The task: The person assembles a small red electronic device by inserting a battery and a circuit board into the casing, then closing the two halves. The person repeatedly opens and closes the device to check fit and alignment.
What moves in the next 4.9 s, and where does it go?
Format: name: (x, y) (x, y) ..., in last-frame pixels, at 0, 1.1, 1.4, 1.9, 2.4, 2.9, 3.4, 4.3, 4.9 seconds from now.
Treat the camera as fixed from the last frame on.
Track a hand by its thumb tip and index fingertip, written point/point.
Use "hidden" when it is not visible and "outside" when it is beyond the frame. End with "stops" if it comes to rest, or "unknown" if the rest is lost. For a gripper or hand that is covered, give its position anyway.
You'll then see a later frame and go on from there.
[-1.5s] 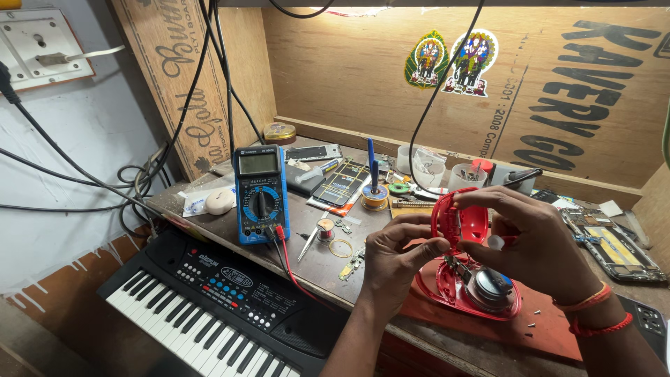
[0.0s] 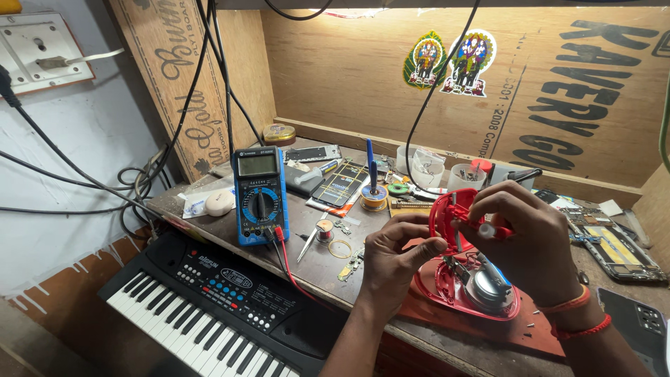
empty red casing half with grey strip: (456, 220) (477, 191) (466, 185) (423, 181) (397, 179) (426, 178) (462, 190) (408, 169) (423, 173)
red screwdriver with white cap: (488, 231) (509, 210) (495, 203) (447, 193) (416, 191) (440, 194) (470, 204) (455, 169) (490, 163)
small red button strip: (461, 215) (472, 194) (460, 189) hidden hidden hidden hidden hidden hidden
left hand: (443, 245)/(439, 233) (464, 217)/(457, 209) (458, 205)/(453, 198) (412, 200)/(410, 192) (385, 197)/(385, 188) (411, 195)/(408, 175) (450, 201)/(450, 194) (394, 179)/(395, 171) (404, 183)/(400, 174)
right hand: (457, 227)/(472, 217) (478, 219)/(477, 201) (467, 208)/(464, 185) (427, 201)/(423, 174) (395, 197)/(392, 171) (415, 200)/(418, 166) (456, 208)/(458, 173) (432, 159)/(437, 151) (466, 149)/(468, 147)

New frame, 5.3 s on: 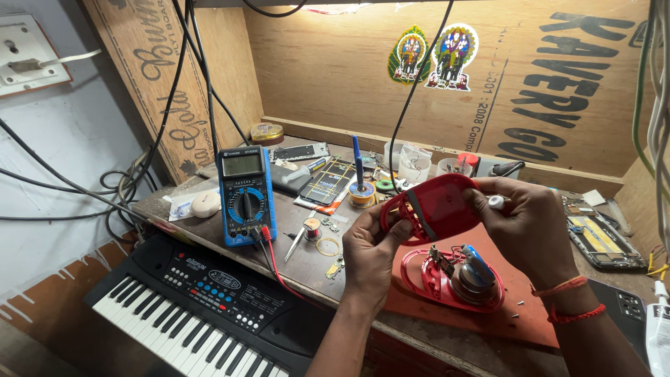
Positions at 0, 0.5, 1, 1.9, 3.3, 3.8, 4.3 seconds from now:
empty red casing half with grey strip: (431, 209) (425, 214) (390, 186) (391, 195) (386, 198) (379, 198) (373, 198)
red screwdriver with white cap: (496, 202) (512, 196) (538, 198) (415, 239) (458, 204) (501, 238) (491, 228)
left hand: (409, 221)/(402, 202) (398, 227)/(386, 211) (362, 203)/(349, 199) (376, 216)/(365, 215) (364, 211)/(361, 214) (354, 209)/(353, 214) (349, 209)/(348, 213)
right hand: (470, 196)/(471, 184) (469, 183)/(472, 186) (478, 211)/(477, 202) (390, 234)/(383, 211) (421, 211)/(421, 210) (484, 256)/(494, 257) (466, 263)/(452, 239)

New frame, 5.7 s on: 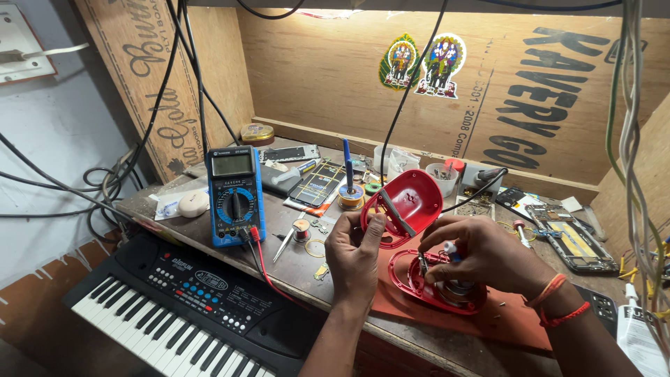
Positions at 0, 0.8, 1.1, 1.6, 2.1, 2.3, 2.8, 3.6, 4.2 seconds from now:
red screwdriver with white cap: (450, 247) (441, 257) (441, 259) (450, 253) (463, 260) (476, 255) (469, 247) (463, 252) (469, 255)
blue battery: (464, 265) (464, 265) (464, 265) (464, 265) (451, 265) (444, 258) (443, 258) (450, 264) (448, 270)
green circuit board: (423, 266) (413, 271) (412, 272) (416, 271) (417, 277) (429, 289) (441, 292) stops
right hand: (431, 279)/(418, 249) (416, 281)/(412, 260) (417, 276)/(413, 263) (430, 275)/(421, 246) (459, 308)/(427, 239) (470, 293)/(446, 250) (451, 269)/(439, 248) (444, 277)/(457, 256) (456, 285)/(465, 266)

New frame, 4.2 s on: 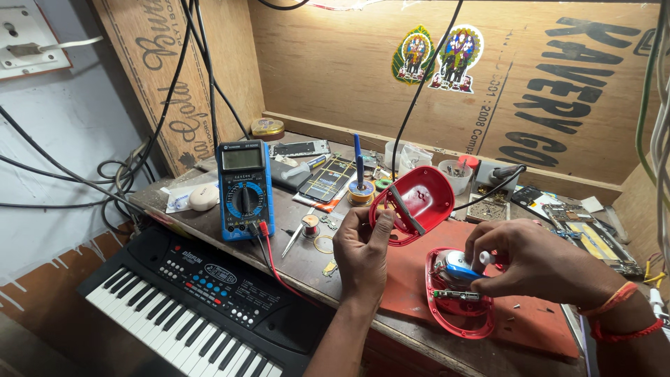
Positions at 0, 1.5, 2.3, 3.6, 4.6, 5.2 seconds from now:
red casing half with speaker: (460, 294) (460, 294) (460, 294) (463, 293) (470, 289) (472, 287)
red screwdriver with white cap: (486, 258) (481, 264) (478, 274) (498, 318) (543, 293) (518, 305)
blue battery: (464, 273) (464, 282) (451, 277) (474, 286) (483, 279) (483, 280)
green circuit board: (456, 295) (456, 295) (446, 294) (469, 305) (491, 303) (496, 302)
right hand: (472, 290)/(481, 268) (472, 293)/(464, 272) (463, 302)/(467, 293) (477, 321)/(489, 299) (508, 300)/(500, 292) (481, 315)/(495, 298)

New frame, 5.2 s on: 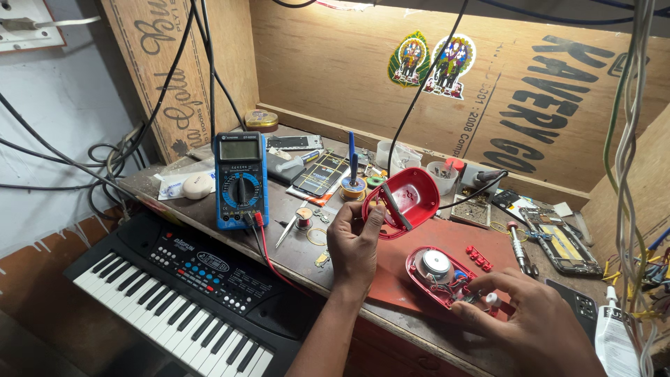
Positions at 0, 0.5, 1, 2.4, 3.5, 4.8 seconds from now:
red screwdriver with white cap: (492, 301) (504, 297) (506, 298) (508, 295) (490, 270) (495, 273)
green circuit board: (473, 297) (471, 288) (472, 290) (476, 285) (472, 289) (460, 287)
right hand: (458, 310)/(471, 294) (462, 301)/(481, 280) (476, 310)/(483, 280) (480, 300)/(478, 271) (470, 302)/(474, 274) (470, 291)/(479, 283)

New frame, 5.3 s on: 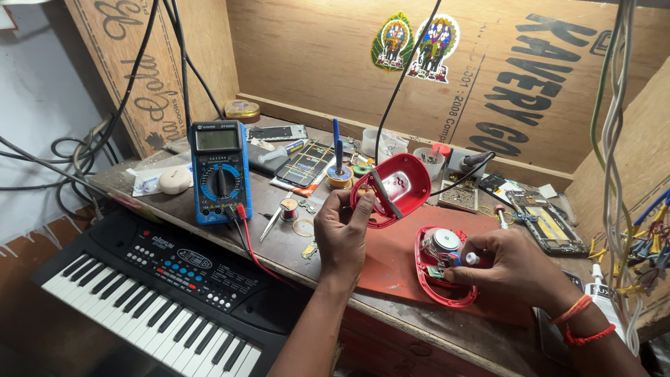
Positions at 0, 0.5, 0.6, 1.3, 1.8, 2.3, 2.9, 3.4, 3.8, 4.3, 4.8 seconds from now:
red screwdriver with white cap: (472, 259) (470, 260) (471, 260) (488, 264) (491, 266) (491, 266) (498, 259) (495, 255) (497, 245) (497, 259) (495, 260)
green circuit board: (438, 272) (437, 270) (439, 269) (448, 272) (453, 265) (453, 269) (452, 264) (455, 252) (455, 242) (457, 269) (457, 269)
right hand: (446, 275)/(467, 270) (447, 273)/(471, 267) (447, 270)/(464, 266) (471, 287)/(465, 268) (471, 276)/(471, 258) (474, 282)/(472, 266) (474, 270)/(470, 258) (473, 260)/(464, 243) (472, 248)/(466, 237) (478, 275)/(472, 268) (478, 275)/(470, 268)

